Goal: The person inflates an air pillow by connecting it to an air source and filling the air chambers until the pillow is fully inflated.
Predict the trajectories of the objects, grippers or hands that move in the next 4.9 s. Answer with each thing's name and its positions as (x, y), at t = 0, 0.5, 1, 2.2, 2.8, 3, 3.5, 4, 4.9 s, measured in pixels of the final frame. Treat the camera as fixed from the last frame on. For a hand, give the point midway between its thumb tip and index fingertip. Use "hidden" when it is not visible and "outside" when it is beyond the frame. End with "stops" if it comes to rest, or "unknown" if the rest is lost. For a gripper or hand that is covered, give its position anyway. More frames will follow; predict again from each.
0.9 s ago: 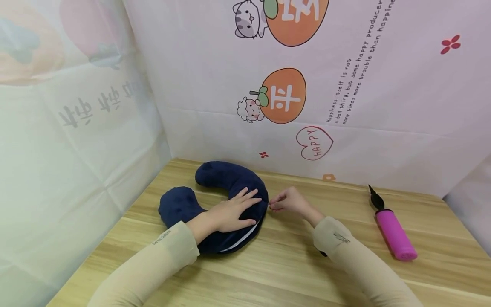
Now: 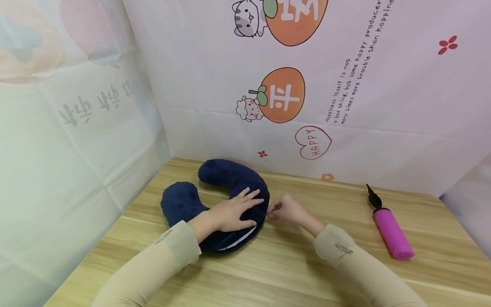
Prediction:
navy U-shaped neck pillow: (242, 204) (249, 200) (251, 200) (251, 199) (251, 199) (251, 199) (255, 197) (256, 197) (261, 196)
right hand: (274, 215) (284, 202) (283, 212) (283, 219) (277, 230) (279, 229) (289, 221) (287, 228) (298, 233)

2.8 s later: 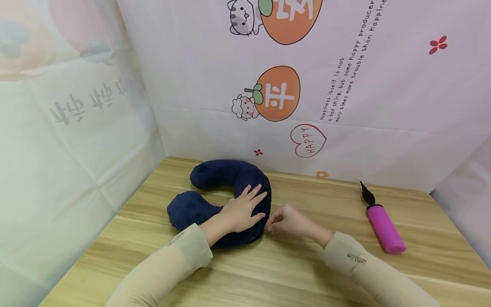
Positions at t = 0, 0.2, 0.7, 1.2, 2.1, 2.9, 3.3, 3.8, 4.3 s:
navy U-shaped neck pillow: (247, 197) (247, 197) (251, 195) (253, 195) (257, 194) (262, 193) (262, 193) (265, 191) (269, 189)
left hand: (271, 204) (272, 203) (274, 216) (273, 217) (276, 221) (278, 219) (280, 217) (290, 212) (295, 201)
right hand: (273, 227) (275, 226) (285, 218) (283, 225) (294, 230) (291, 235) (290, 233) (299, 225) (304, 217)

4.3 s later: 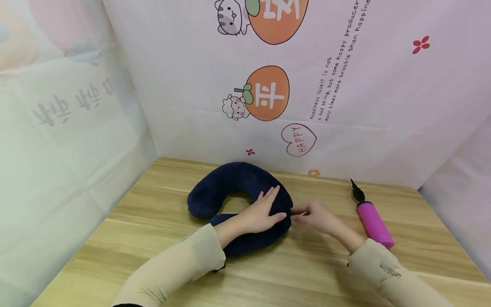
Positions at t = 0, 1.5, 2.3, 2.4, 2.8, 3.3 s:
left hand: (286, 200) (234, 181) (243, 189) (244, 190) (246, 186) unknown
right hand: (295, 215) (263, 218) (292, 211) (293, 210) (287, 201) unknown

